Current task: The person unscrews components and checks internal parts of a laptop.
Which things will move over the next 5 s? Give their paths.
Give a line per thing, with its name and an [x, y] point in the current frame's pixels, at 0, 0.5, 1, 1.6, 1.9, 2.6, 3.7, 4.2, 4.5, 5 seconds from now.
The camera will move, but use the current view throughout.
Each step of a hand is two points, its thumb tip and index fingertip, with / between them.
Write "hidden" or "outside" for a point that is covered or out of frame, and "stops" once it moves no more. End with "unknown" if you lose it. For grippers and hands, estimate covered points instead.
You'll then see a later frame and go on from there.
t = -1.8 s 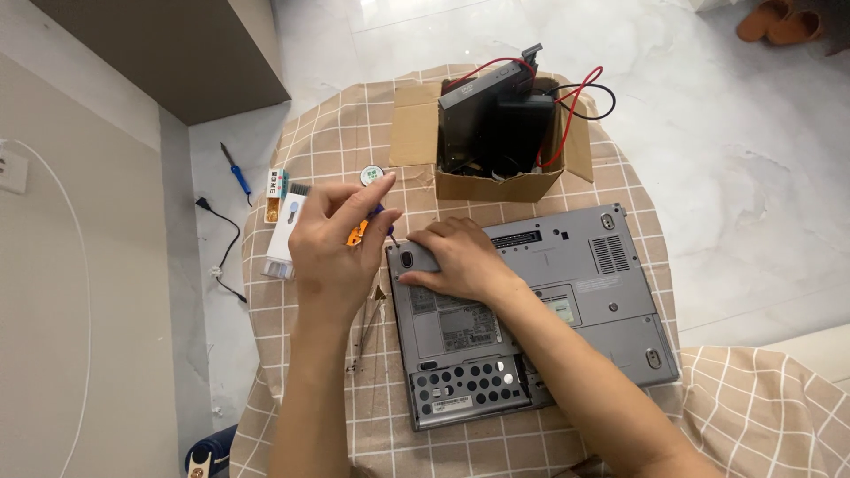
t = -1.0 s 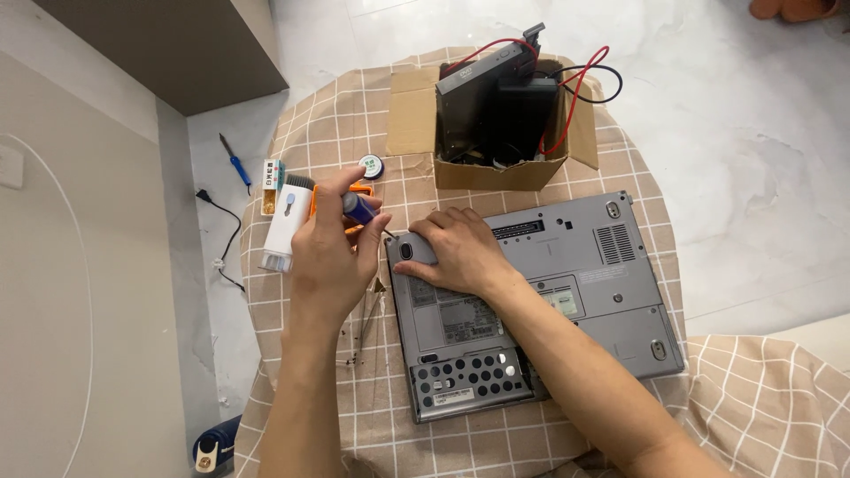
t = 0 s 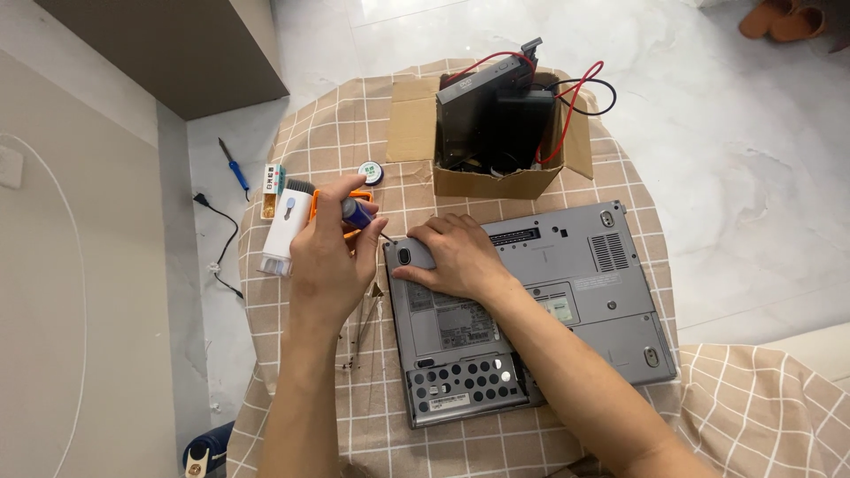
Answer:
blue and gray screwdriver: [361, 218] [361, 211] [364, 213] [365, 216] [365, 217] [358, 213] [356, 205] [368, 202] [367, 201] [377, 206]
left hand: [383, 218]/[359, 177] [382, 212]/[361, 183] [384, 212]/[366, 185] [386, 213]/[366, 188] [388, 215]/[367, 190] [390, 211]/[349, 194] [380, 199]/[361, 188] [375, 207]/[363, 172] [377, 205]/[369, 173] [388, 205]/[387, 170]
right hand: [396, 278]/[414, 236] [375, 234]/[373, 205] [378, 227]/[385, 206] [377, 229]/[388, 208] [377, 231]/[387, 208] [391, 228]/[390, 199] [377, 225]/[347, 191] [365, 225]/[344, 177] [366, 228]/[336, 172] [374, 230]/[344, 167]

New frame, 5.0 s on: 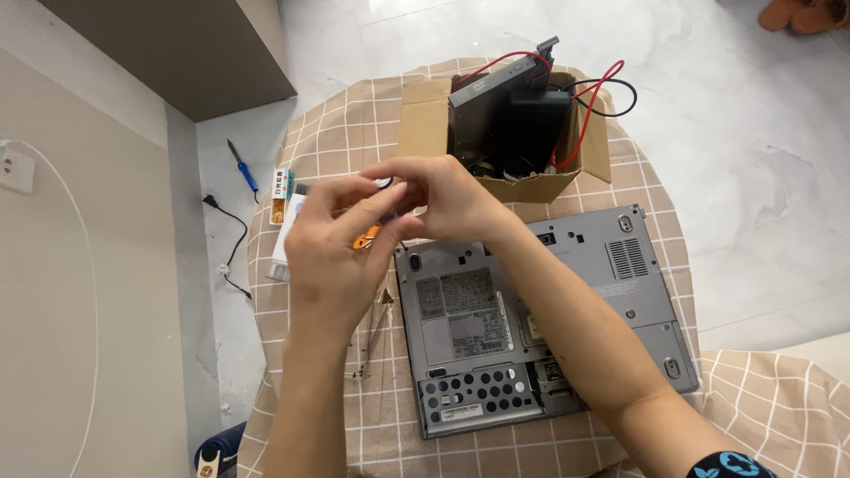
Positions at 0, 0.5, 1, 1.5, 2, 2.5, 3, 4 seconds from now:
blue and gray screwdriver: [389, 216] [389, 214] [385, 208] [389, 218] [391, 222] [293, 269] [331, 289] [322, 286]
left hand: [400, 216]/[399, 181] [402, 216]/[399, 178] [396, 213]/[398, 178] [396, 216]/[400, 180] [389, 213]/[402, 182] [288, 291]/[276, 282] [340, 309]/[335, 297] [489, 301]/[435, 253]
right hand: [385, 240]/[354, 175] [389, 236]/[365, 196] [390, 242]/[374, 207] [390, 237]/[372, 199] [398, 236]/[378, 205] [528, 276]/[521, 222] [519, 288]/[521, 241] [533, 282]/[532, 229]

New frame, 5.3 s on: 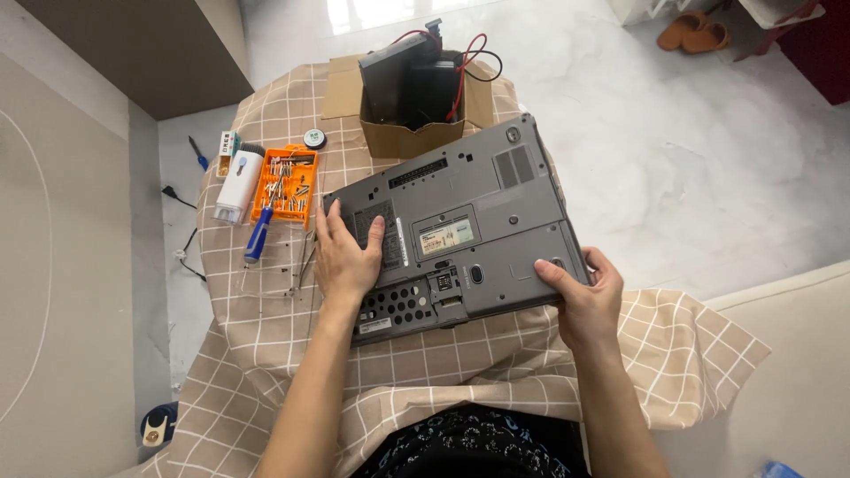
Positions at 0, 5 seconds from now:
gray laptop: [449, 235] [493, 308]
right hand: [542, 262]/[553, 253] [493, 242]/[488, 209]

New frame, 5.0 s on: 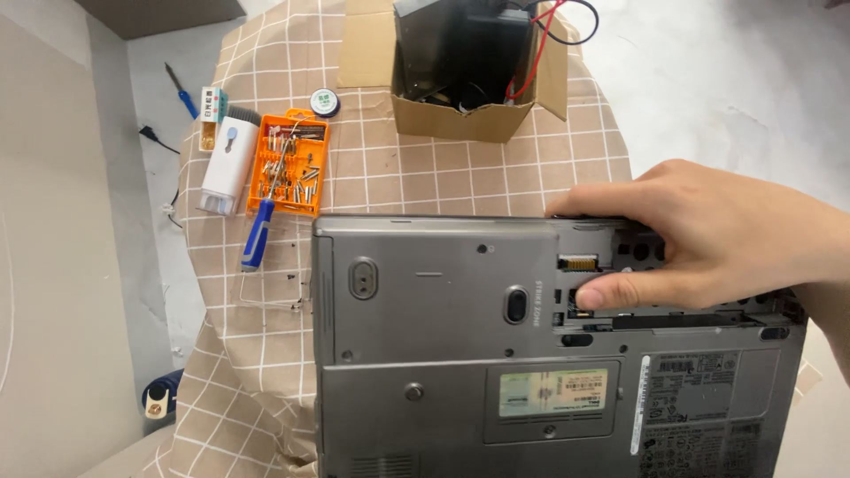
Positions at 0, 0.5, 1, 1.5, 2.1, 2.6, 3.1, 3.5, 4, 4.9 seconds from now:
blue and gray screwdriver: [264, 212] [264, 212] [264, 212] [264, 212] [252, 221] [143, 233] [232, 155] [190, 163] [206, 171] [221, 190]
gray laptop: [552, 378] [534, 381] [524, 315] [500, 279] [498, 260] stops
right hand: [565, 303]/[549, 235] [578, 302]/[539, 241] [526, 240]/[534, 197] [494, 215]/[501, 179] [483, 199]/[500, 169] [337, 290]/[314, 250] [317, 289]/[303, 252] [334, 212]/[333, 204] [346, 197]/[343, 182] [346, 197]/[346, 178]

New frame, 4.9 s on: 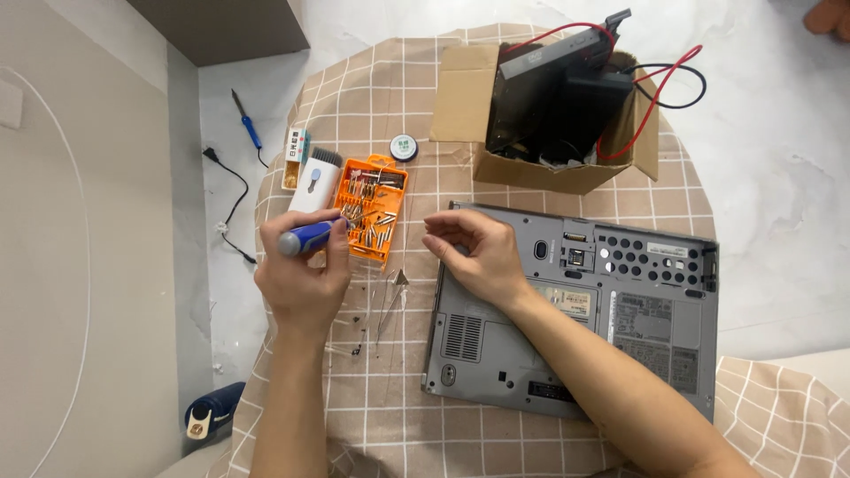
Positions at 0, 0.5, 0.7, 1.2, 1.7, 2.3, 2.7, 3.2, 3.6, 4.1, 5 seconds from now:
blue and gray screwdriver: [323, 234] [323, 241] [321, 242] [325, 230] [309, 240] [325, 288] [353, 354] [378, 372] [379, 359] [381, 333] [538, 255]
left hand: [344, 216]/[310, 211] [343, 231]/[310, 228] [342, 233]/[306, 231] [343, 220]/[309, 217] [314, 231]/[277, 230] [288, 288]/[266, 270] [288, 370]/[266, 333] [334, 391]/[286, 362] [336, 384]/[293, 346] [342, 343]/[287, 308] [549, 260]/[539, 229]
right hand: [429, 239]/[428, 220] [430, 239]/[427, 221] [430, 240]/[427, 223] [429, 240]/[426, 223] [432, 237]/[428, 219] [482, 257]/[480, 246] [570, 293]/[566, 279] [594, 319]/[588, 301] [572, 319]/[580, 307] [625, 253]/[637, 143] [539, 208]/[534, 193]

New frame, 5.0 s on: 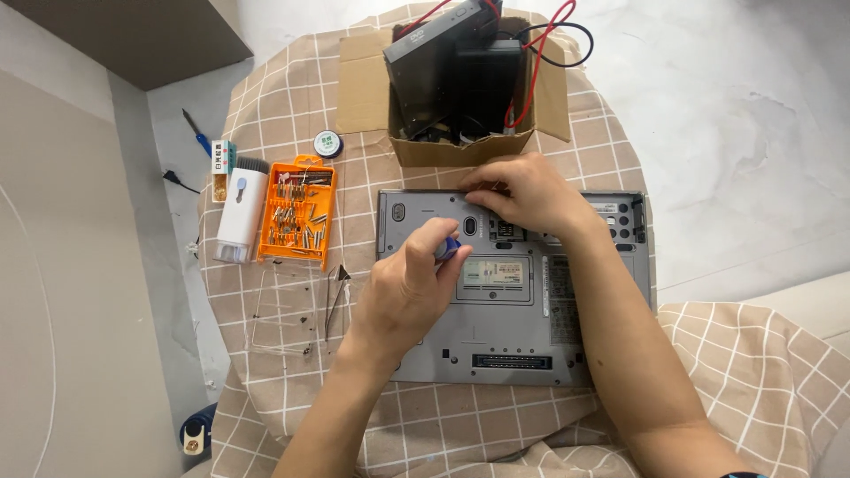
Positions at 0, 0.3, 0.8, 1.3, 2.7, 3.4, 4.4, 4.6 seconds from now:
blue and gray screwdriver: [449, 248] [463, 232] hidden hidden [473, 234] hidden hidden hidden
left hand: [468, 251]/[442, 224] [486, 242]/[458, 207] [502, 243]/[520, 206] [497, 220]/[512, 182] [503, 230]/[507, 203] [506, 227]/[494, 202] [499, 216]/[498, 194] [493, 237]/[509, 211]
right hand: [471, 198]/[465, 184] [470, 197]/[464, 184] [484, 211]/[462, 185] [482, 235]/[461, 187] [479, 246]/[458, 212] [468, 254]/[466, 227] [452, 245]/[445, 217] [488, 249]/[469, 223]

